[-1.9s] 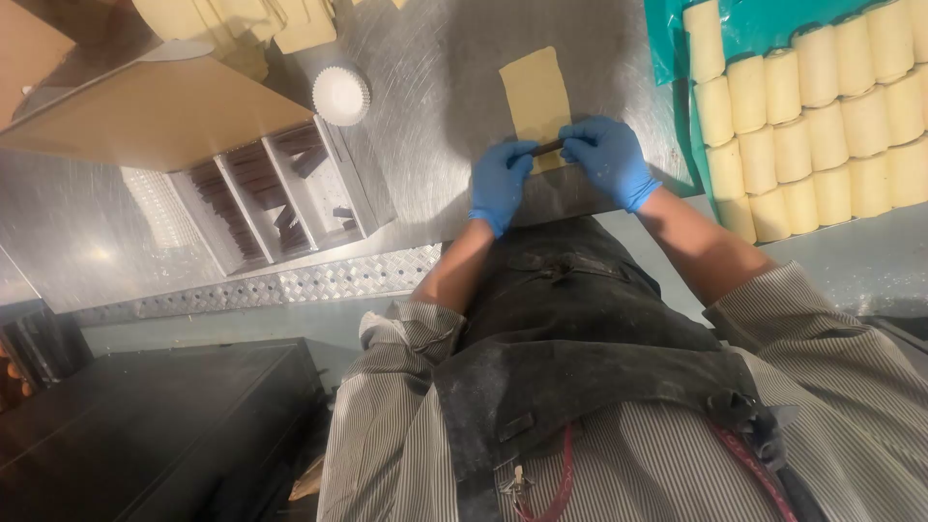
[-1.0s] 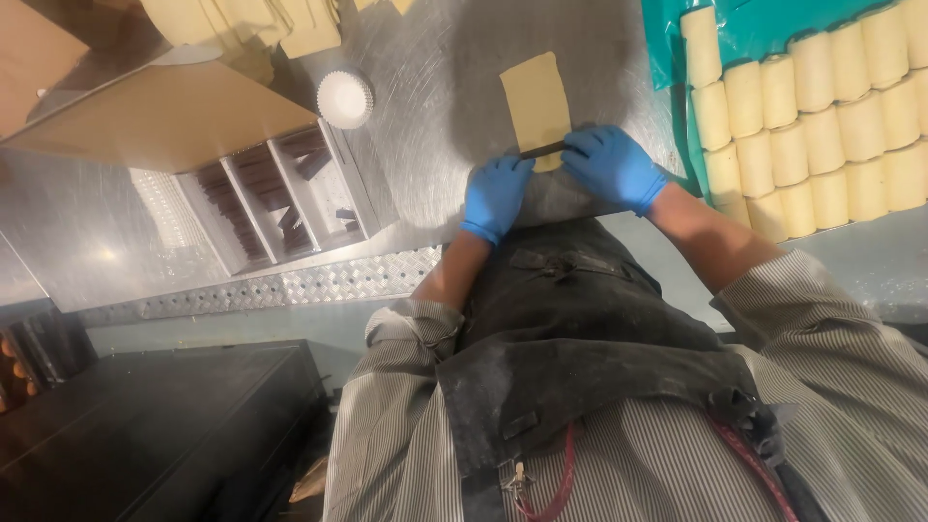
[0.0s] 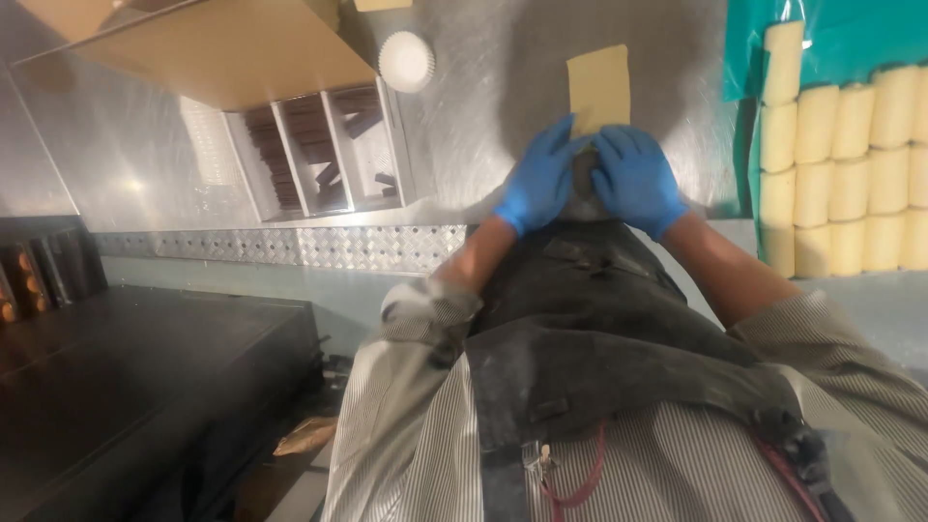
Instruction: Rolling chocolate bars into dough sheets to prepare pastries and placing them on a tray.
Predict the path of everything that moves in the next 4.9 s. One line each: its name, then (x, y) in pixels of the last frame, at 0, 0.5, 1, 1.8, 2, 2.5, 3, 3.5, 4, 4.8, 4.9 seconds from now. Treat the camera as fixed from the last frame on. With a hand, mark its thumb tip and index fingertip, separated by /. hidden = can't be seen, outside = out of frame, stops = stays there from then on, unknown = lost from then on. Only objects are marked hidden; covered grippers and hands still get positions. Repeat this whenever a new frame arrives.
dough sheet pastry: (599, 91) (592, 100) (592, 100) (592, 100) (592, 100) (589, 96) (593, 96) (596, 93) (593, 97) (567, 83) (585, 83)
chocolate stick: hidden hidden (411, 148) (597, 128) (597, 128) (598, 131) hidden hidden hidden hidden hidden
left hand: (574, 168)/(586, 134) (353, 145)/(358, 125) (414, 147)/(397, 130) (577, 124)/(577, 127) (581, 119)/(574, 105) (589, 150)/(593, 127) (588, 132)/(590, 101) (592, 141)/(602, 110) (591, 124)/(589, 114) (567, 95)/(564, 77) (552, 94)/(534, 54)
right hand: (593, 172)/(596, 136) (625, 175)/(630, 155) (623, 163)/(621, 151) (615, 123)/(612, 119) (619, 125)/(616, 119) (600, 148)/(608, 128) (607, 130)/(614, 126) (608, 133)/(611, 112) (608, 116)/(608, 112) (585, 123)/(582, 77) (565, 138)/(579, 78)

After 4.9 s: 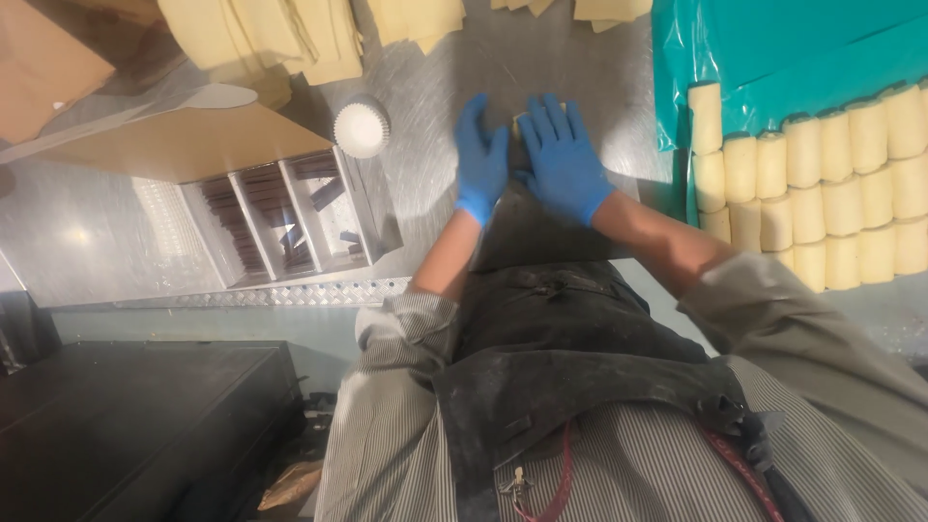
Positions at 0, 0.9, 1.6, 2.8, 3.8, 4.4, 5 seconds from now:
dough sheet pastry: (534, 119) (736, 36) hidden (736, 89) stops
dough sheet pastry: hidden hidden hidden hidden outside (513, 132) (525, 160)
left hand: (500, 134)/(480, 98) (499, 171)/(504, 148) (539, 156)/(544, 142) (469, 175)/(470, 165) (415, 214)/(433, 195) (508, 145)/(499, 130) (375, 227)/(373, 194)
right hand: (518, 173)/(524, 118) (752, 31)/(744, 15) (675, 63)/(713, 3) outside outside (525, 154)/(529, 137) (546, 197)/(571, 179)

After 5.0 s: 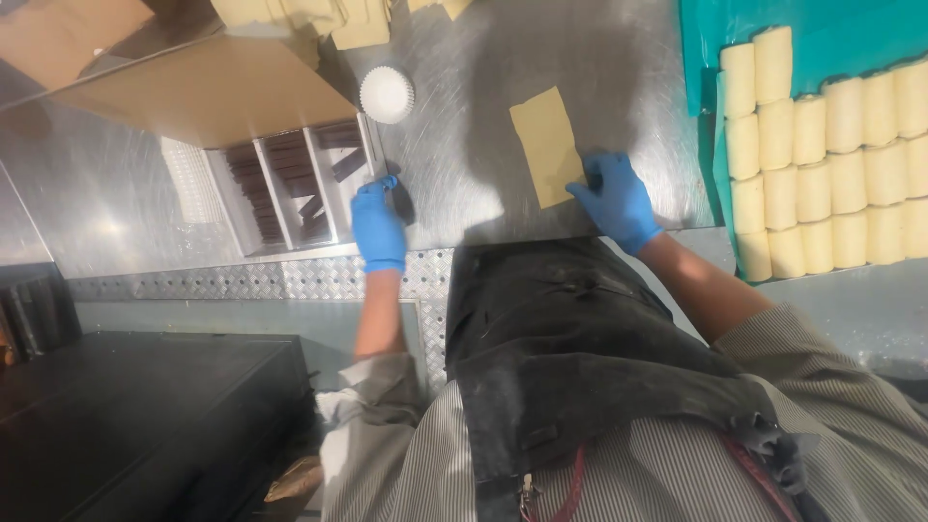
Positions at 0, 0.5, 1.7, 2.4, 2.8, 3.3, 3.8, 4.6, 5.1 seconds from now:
dough sheet pastry: (548, 146) (534, 155) (534, 155) (529, 152) (532, 144) (532, 147) (535, 157) stops
chocolate stick: hidden hidden hidden hidden hidden hidden hidden (302, 221) (547, 184)
left hand: (391, 216)/(389, 183) (333, 189)/(338, 170) (535, 194)/(535, 185) (532, 212)/(532, 197) (530, 191)/(531, 180) (546, 221)/(538, 177) (342, 218)/(341, 201) (322, 214)/(321, 212) (532, 185)/(531, 181)
right hand: (566, 186)/(591, 169) (590, 193)/(593, 183) (557, 184)/(558, 179) (561, 207)/(562, 190) (562, 175)/(572, 174) (551, 225)/(550, 185) (564, 224)/(566, 200) (593, 210)/(595, 197) (561, 178)/(560, 171)

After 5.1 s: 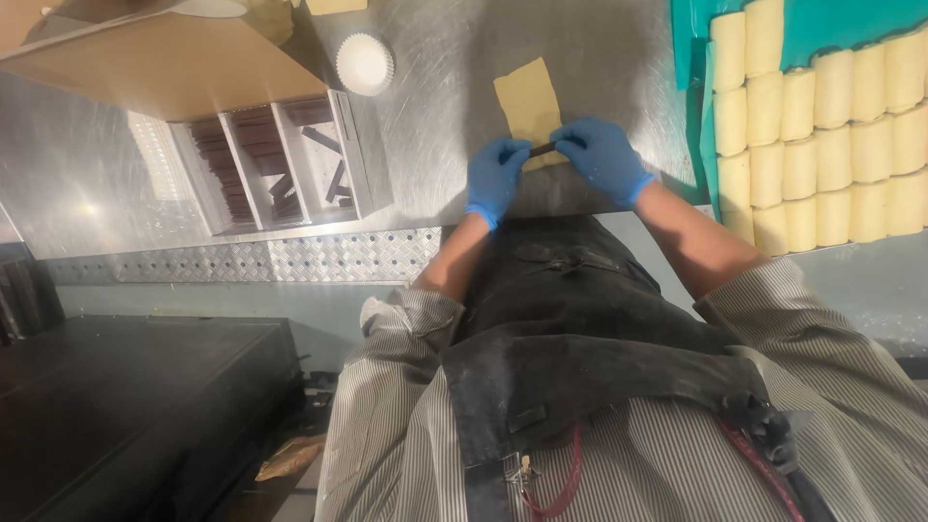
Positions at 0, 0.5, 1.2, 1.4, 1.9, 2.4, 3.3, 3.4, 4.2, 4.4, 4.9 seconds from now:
dough sheet pastry: (531, 110) (531, 110) (535, 111) (534, 114) (532, 111) (538, 114) (531, 124) (533, 118) (518, 125) (528, 111) (547, 196)
left hand: (527, 150)/(526, 146) (520, 166)/(507, 144) (536, 174)/(533, 145) (536, 173)/(535, 143) (532, 163)/(538, 134) (537, 156)/(537, 135) (526, 153)/(525, 131) (517, 150)/(516, 128) (498, 177)/(478, 141) (493, 153)/(488, 121) (482, 112)/(552, 35)
right hand: (557, 142)/(556, 135) (556, 142)/(554, 142) (563, 168)/(560, 146) (561, 161)/(562, 148) (557, 141)/(552, 134) (551, 152)/(549, 138) (548, 152)/(533, 129) (533, 172)/(519, 139) (505, 151)/(507, 99) (507, 131)/(523, 109) (549, 268)/(604, 112)

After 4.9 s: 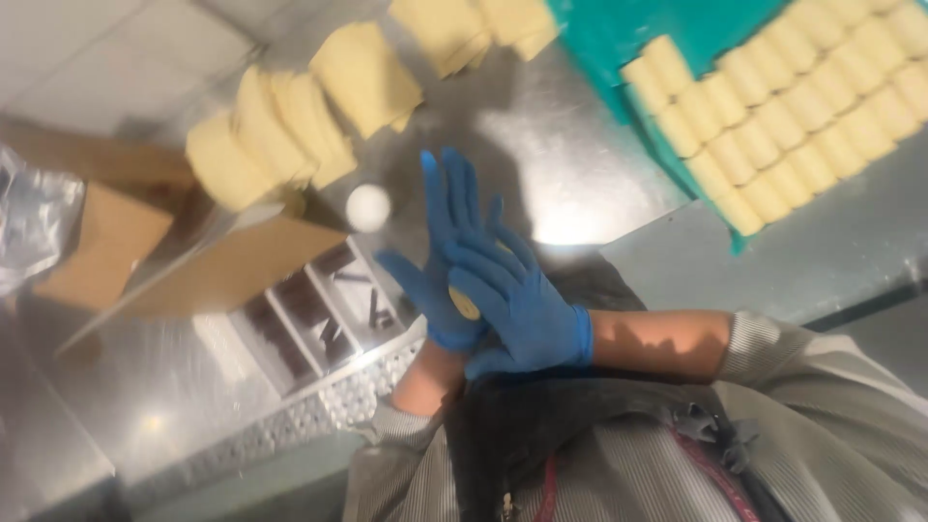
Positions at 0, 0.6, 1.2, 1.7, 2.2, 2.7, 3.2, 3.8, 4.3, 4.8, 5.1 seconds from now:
dough sheet pastry: (467, 299) (829, 84) (820, 148) (820, 148) (820, 148) (820, 148) (820, 148) hidden hidden hidden hidden
dough sheet pastry: hidden hidden hidden hidden hidden hidden hidden hidden (522, 33) (507, 50) (484, 214)
green-lined tray of pastries: (740, 73) (740, 73) (606, 85) (604, 101) (601, 101) (658, 87) (669, 87) (659, 193) stops
left hand: (390, 265)/(423, 190) (597, 201)/(591, 176) (594, 194)/(592, 194) (686, 267)/(696, 186) (616, 223)/(658, 182) (636, 202)/(587, 153) (586, 197)/(532, 163) (428, 333)/(386, 332) (418, 363)/(382, 351) (437, 276)/(467, 262) (463, 216)/(479, 214)
right hand: (456, 368)/(444, 249) (819, 99)/(808, 79) (846, 90)/(865, 54) (845, 102)/(820, 89) (796, 176)/(804, 109) (742, 86)/(772, 54) (731, 93)/(746, 46) (472, 117)/(453, 98) (526, 33)/(534, 28) (517, 102)/(510, 92) (483, 219)/(492, 217)

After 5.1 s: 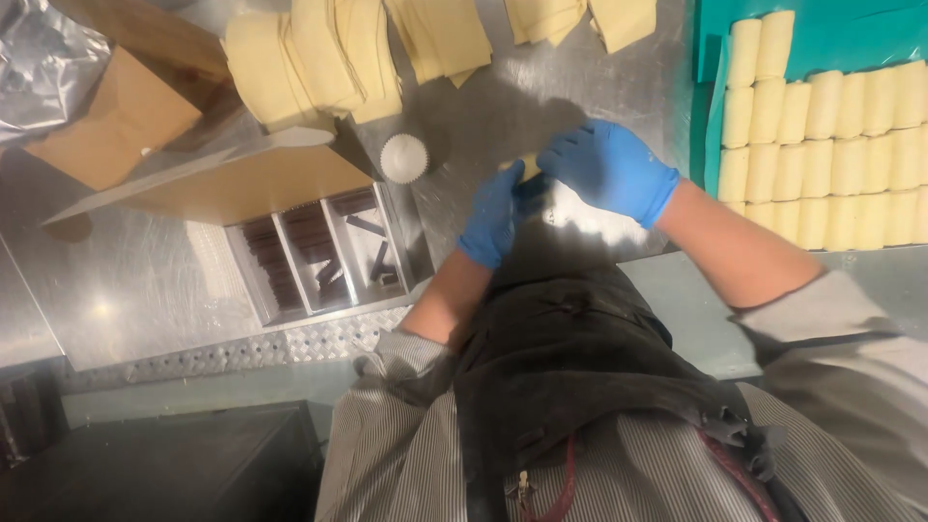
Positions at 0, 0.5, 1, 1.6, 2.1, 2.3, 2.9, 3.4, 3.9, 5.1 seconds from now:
chocolate stick: hidden hidden hidden (519, 228) (544, 207) (546, 208) (536, 206) hidden hidden hidden
left hand: (515, 159)/(527, 164) (521, 227)/(514, 225) (403, 257)/(398, 246) (507, 231)/(504, 221) (530, 209)/(530, 202) (532, 207)/(530, 203) (526, 229)/(531, 210) (535, 210)/(530, 208) (544, 229)/(531, 201) (366, 237)/(365, 246)
right hand: (547, 165)/(557, 166) (538, 248)/(539, 227) (559, 243)/(560, 216) (551, 221)/(537, 211) (557, 206)/(553, 201) (559, 204)/(553, 200) (547, 227)/(551, 207) (559, 200)/(559, 199) (542, 240)/(547, 208) (590, 238)/(587, 229)

